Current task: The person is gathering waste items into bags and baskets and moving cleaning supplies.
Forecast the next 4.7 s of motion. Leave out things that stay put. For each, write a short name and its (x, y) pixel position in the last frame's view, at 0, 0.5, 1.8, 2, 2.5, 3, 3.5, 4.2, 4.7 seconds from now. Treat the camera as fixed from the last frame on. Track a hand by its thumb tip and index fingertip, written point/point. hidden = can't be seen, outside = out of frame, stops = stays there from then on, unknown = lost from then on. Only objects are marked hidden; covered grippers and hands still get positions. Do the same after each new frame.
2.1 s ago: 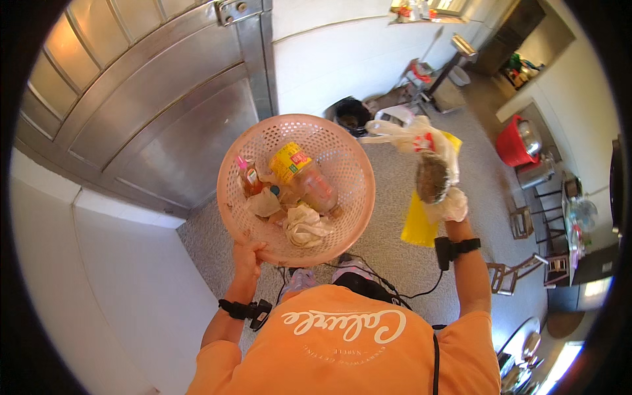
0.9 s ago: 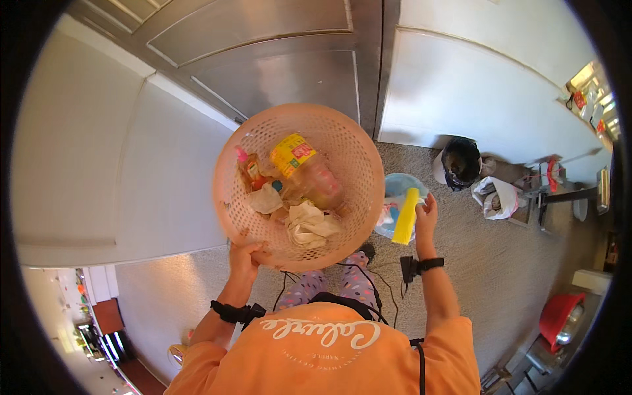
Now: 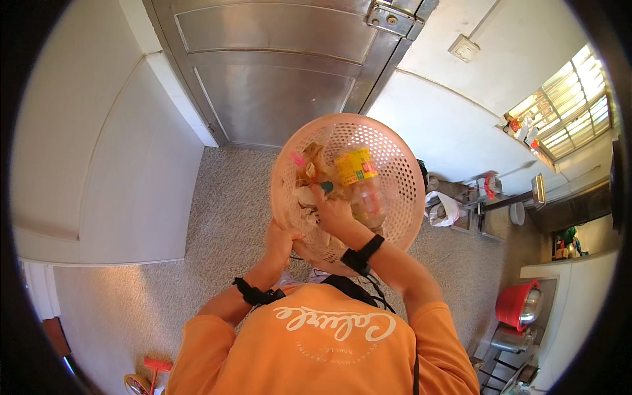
pink plastic colander basket: (348, 193) (334, 190) (372, 207) (369, 204) (336, 189) (347, 200) (372, 259) (362, 310) (366, 306)
empty oil bottle with yellow label: (360, 184) (343, 176) (387, 190) (386, 176) (348, 180) (360, 198) (380, 263) (367, 313) (374, 309)
small orange bottle with pink cap: (306, 168) (300, 170) (339, 174) (344, 180) (393, 196) (406, 335) outside (273, 378) (281, 385)
crumpled white tissue wad: (314, 225) (368, 209) (346, 258) (350, 254) (339, 234) (338, 235) (349, 284) (332, 320) (338, 321)
bunch of brown and white paper scraps: (312, 176) (295, 181) (336, 215) (334, 214) (309, 194) (323, 196) (348, 254) (349, 308) (353, 303)
left hand: (301, 228)/(293, 207) (291, 229)/(285, 210) (319, 234)/(314, 208) (313, 232)/(308, 207) (287, 220)/(281, 202) (292, 207)/(295, 196) (319, 254)/(320, 247) (332, 310)/(333, 299) (331, 304)/(333, 296)
right hand: (326, 215)/(319, 194) (384, 219)/(377, 202) (336, 187)/(347, 172) (348, 183)/(351, 174) (400, 203)/(399, 189) (406, 338)/(419, 335) outside (273, 380)/(273, 381) (275, 390)/(276, 390)

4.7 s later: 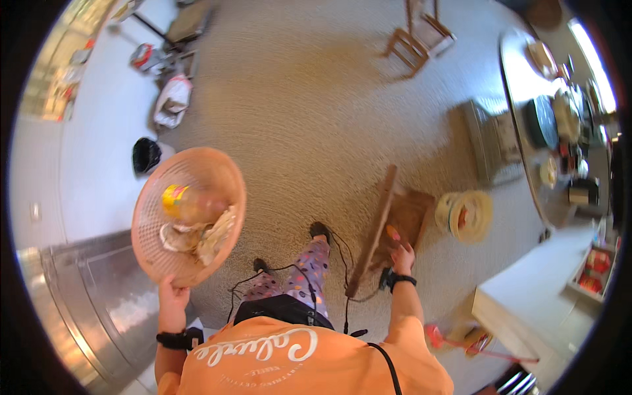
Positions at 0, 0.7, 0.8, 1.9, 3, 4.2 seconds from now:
pink plastic colander basket: (189, 217) (181, 225) (181, 224) (147, 191) (161, 271) (153, 273)
empty oil bottle with yellow label: (194, 203) (175, 212) (174, 210) (141, 181) (154, 266) (147, 270)
crumpled white tissue wad: (217, 235) (206, 265) (206, 264) hidden (172, 256) (132, 189)
bunch of brown and white paper scraps: (183, 237) (193, 233) (195, 231) (170, 207) (175, 184) hidden
small yellow-green packet: hidden hidden hidden (156, 188) (165, 259) (156, 260)
left hand: (172, 270)/(173, 264) (201, 274)/(187, 257) (197, 275)/(184, 259) (167, 238)/(161, 234) (181, 295)/(183, 303) (178, 296)/(177, 302)
right hand: (400, 242)/(405, 237) (203, 236)/(173, 219) (193, 231)/(167, 214) (185, 206)/(168, 213) (184, 181)/(172, 171) (140, 195)/(129, 189)

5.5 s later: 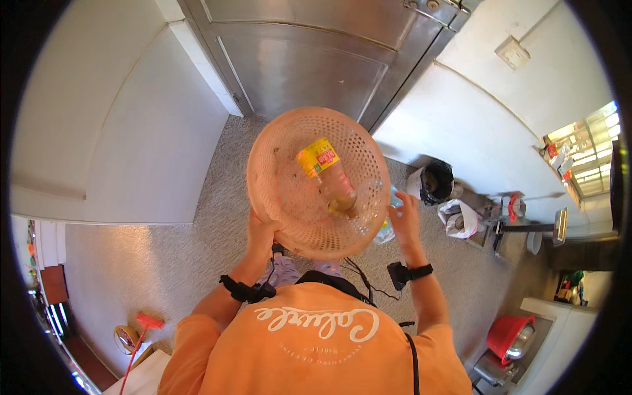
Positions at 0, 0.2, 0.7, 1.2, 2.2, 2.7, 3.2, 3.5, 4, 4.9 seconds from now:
pink plastic colander basket: (318, 183) (325, 185) (330, 177) (334, 176) (298, 164) (268, 159) (250, 174) (222, 180) (173, 268) (95, 284)
empty oil bottle with yellow label: (327, 173) (334, 173) (319, 174) (326, 173) (284, 163) (254, 160) (237, 177) (213, 190) (171, 275) (94, 287)
small yellow-green packet: (338, 206) (343, 207) (365, 194) (358, 210) (360, 191) (401, 198) (394, 195) (380, 176) (337, 186) (108, 261)
left hand: (280, 220)/(269, 199) (282, 224)/(270, 199) (278, 227)/(270, 202) (282, 223)/(273, 195) (252, 208)/(248, 188) (230, 210)/(224, 192) (227, 239)/(220, 227) (214, 251)/(212, 240) (184, 315)/(178, 309) (116, 318)/(113, 319)
right hand: (385, 210)/(397, 189) (352, 208)/(361, 180) (342, 228)/(343, 207) (370, 203)/(371, 192) (367, 194)/(362, 186) (408, 197)/(402, 191) (397, 191)/(395, 190) (383, 177)/(380, 174) (339, 181)/(336, 176) (98, 261)/(102, 259)

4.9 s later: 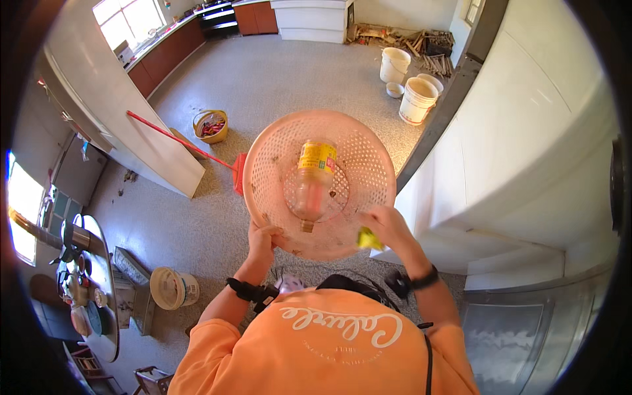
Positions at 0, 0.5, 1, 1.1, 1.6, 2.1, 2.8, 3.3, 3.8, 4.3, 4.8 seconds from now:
pink plastic colander basket: (319, 185) (337, 118) (347, 80) (347, 72) (377, 58) (465, 96) (533, 132) (553, 160) (559, 165) (534, 168) (581, 200)
empty oil bottle with yellow label: (314, 180) (328, 119) (390, 67) (411, 69) (431, 120) (467, 148) (515, 172) (528, 194) (550, 224) (549, 262) (569, 278)
small yellow-green packet: (370, 239) (342, 160) (392, 86) (407, 86) (426, 122) (457, 146) (507, 169) (522, 189) (544, 220) (546, 256) (566, 275)
left hand: (277, 224)/(268, 208) (298, 146)/(298, 135) (326, 95)/(322, 89) (328, 86)/(323, 81) (358, 63)/(358, 65) (441, 82)/(440, 89) (514, 118)/(514, 119) (541, 146)/(540, 146) (552, 149)/(551, 147) (538, 157)/(536, 157) (573, 193)/(573, 193)
right hand: (367, 217)/(367, 220) (332, 144)/(328, 136) (391, 76)/(394, 76) (406, 76)/(409, 76) (436, 118)/(435, 119) (467, 147)/(468, 149) (513, 169)/(513, 174) (527, 191)/(526, 196) (549, 223)/(548, 225) (550, 263)/(549, 264) (569, 279)/(568, 279)

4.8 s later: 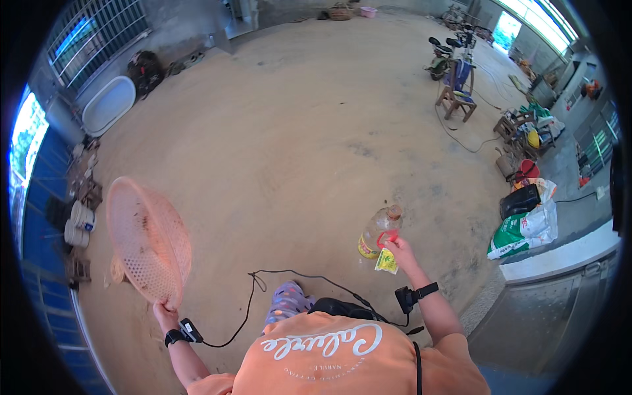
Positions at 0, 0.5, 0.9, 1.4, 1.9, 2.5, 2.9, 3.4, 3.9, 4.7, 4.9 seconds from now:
pink plastic colander basket: (148, 243) (262, 172) (333, 64) (351, 37) (379, 24) (360, 14) (389, 14) (385, 10) (401, 8) (423, 8) (429, 10)
empty oil bottle with yellow label: (379, 233) (451, 182) (455, 97) (437, 50) (439, 42) (425, 32) (429, 28) (426, 24) (436, 34) (446, 37) (449, 40)
small yellow-green packet: (387, 261) (448, 197) (451, 114) (440, 60) (441, 49) (428, 36) (430, 31) (428, 27) (436, 35) hidden hidden
left hand: (165, 299)/(163, 295) (239, 185)/(237, 186) (307, 75)/(305, 75) (333, 44)/(333, 45) (368, 30)/(367, 31) (357, 20)/(357, 20) (381, 18)/(381, 18) (379, 12)/(379, 13) (395, 10)/(394, 9) (417, 7)/(414, 6) (423, 11)/(422, 11)
right hand: (387, 239)/(386, 240) (457, 181)/(456, 180) (457, 106)/(459, 105) (442, 53)/(442, 54) (441, 45)/(441, 45) (427, 32)/(427, 33) (431, 28)/(430, 29) (428, 24)/(428, 25) (437, 34)/(436, 35) (444, 36)/(444, 37) (445, 39)/(446, 40)

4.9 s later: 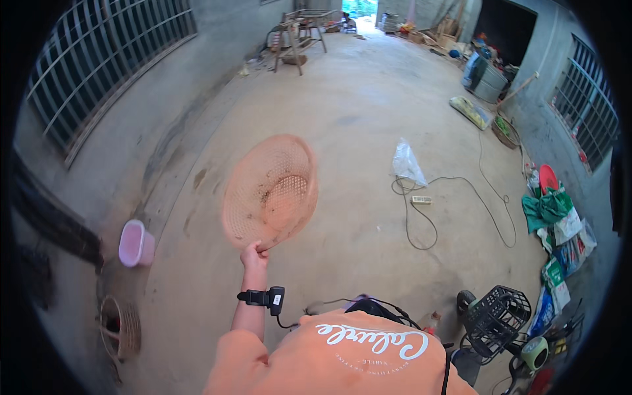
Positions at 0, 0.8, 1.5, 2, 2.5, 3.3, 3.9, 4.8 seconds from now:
pink plastic colander basket: (271, 193) (281, 109) (343, 47) (338, 42) (369, 33) (369, 24) (369, 16) (376, 10)
empty oil bottle with yellow label: (431, 325) (419, 154) (424, 131) (416, 84) (424, 81) (419, 55) (411, 40) (397, 13)
small yellow-green packet: hidden (416, 166) (415, 110) (414, 87) hidden hidden (411, 42) (400, 15)
left hand: (258, 241)/(254, 237) (278, 128)/(282, 128) (334, 57)/(336, 57) (342, 51)/(342, 51) (362, 37)/(364, 38) (370, 28)/(371, 29) (369, 20)/(368, 21) (374, 11)/(372, 11)
right hand: (421, 336)/(422, 333) (418, 159)/(418, 157) (417, 128)/(418, 129) (417, 85)/(418, 87) (418, 77)/(418, 81) (418, 55)/(419, 56) (411, 40)/(412, 40) (400, 14)/(399, 14)

